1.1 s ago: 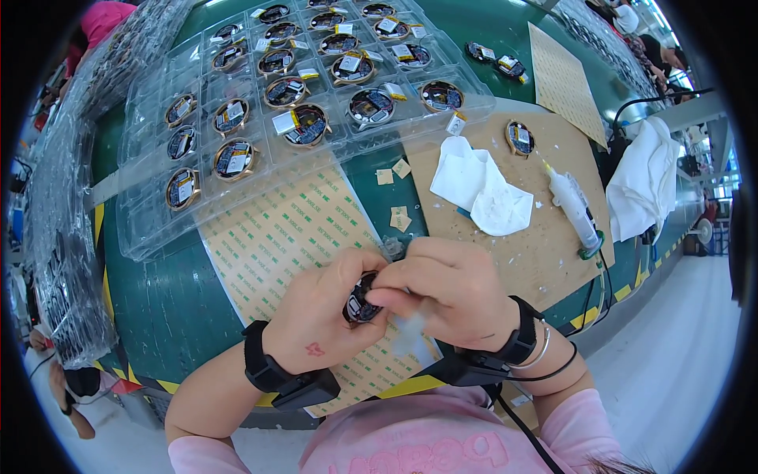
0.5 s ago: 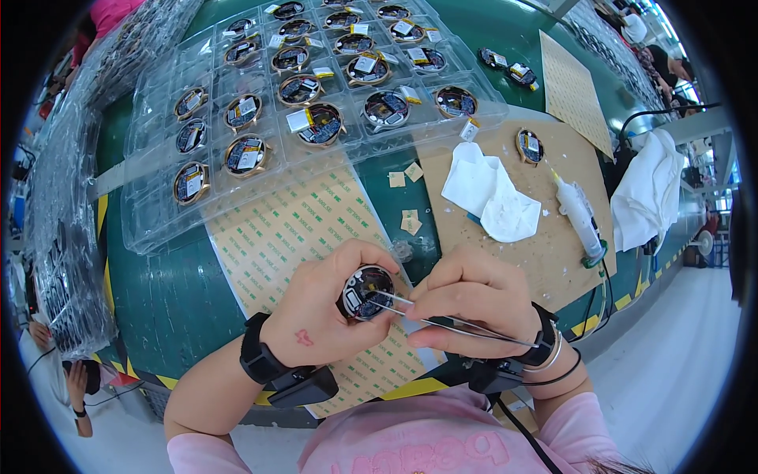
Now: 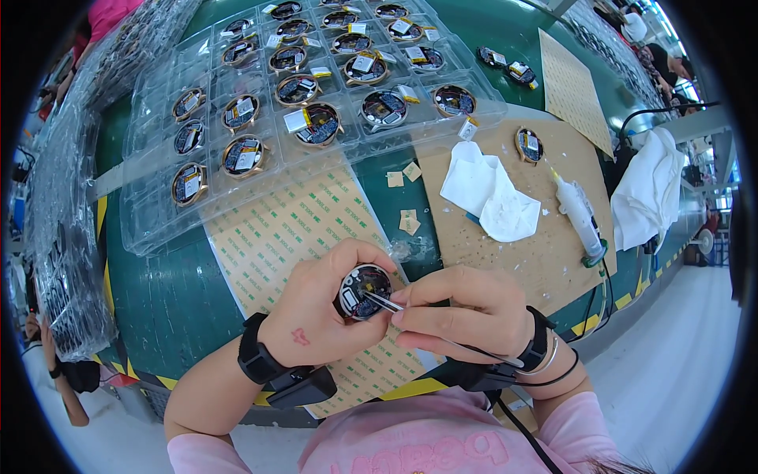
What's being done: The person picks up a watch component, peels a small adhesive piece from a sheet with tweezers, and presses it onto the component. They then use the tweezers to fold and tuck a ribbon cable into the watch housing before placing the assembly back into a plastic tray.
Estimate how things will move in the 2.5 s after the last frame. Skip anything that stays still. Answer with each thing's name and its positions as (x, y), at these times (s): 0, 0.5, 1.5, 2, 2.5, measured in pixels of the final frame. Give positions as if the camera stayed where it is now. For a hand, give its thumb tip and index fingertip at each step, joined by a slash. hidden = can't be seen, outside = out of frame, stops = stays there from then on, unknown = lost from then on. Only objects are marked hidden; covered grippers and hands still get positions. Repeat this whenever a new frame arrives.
metal tweezers: (441, 333) (421, 325) (420, 330) (493, 305) (417, 326)
left hand: (386, 320)/(385, 269) (386, 321)/(384, 269) (389, 317)/(371, 260) (387, 303)/(377, 258) (396, 311)/(389, 269)
right hand: (408, 338)/(402, 320) (405, 333)/(394, 324) (402, 329)/(383, 321) (494, 313)/(449, 307) (384, 302)/(387, 291)

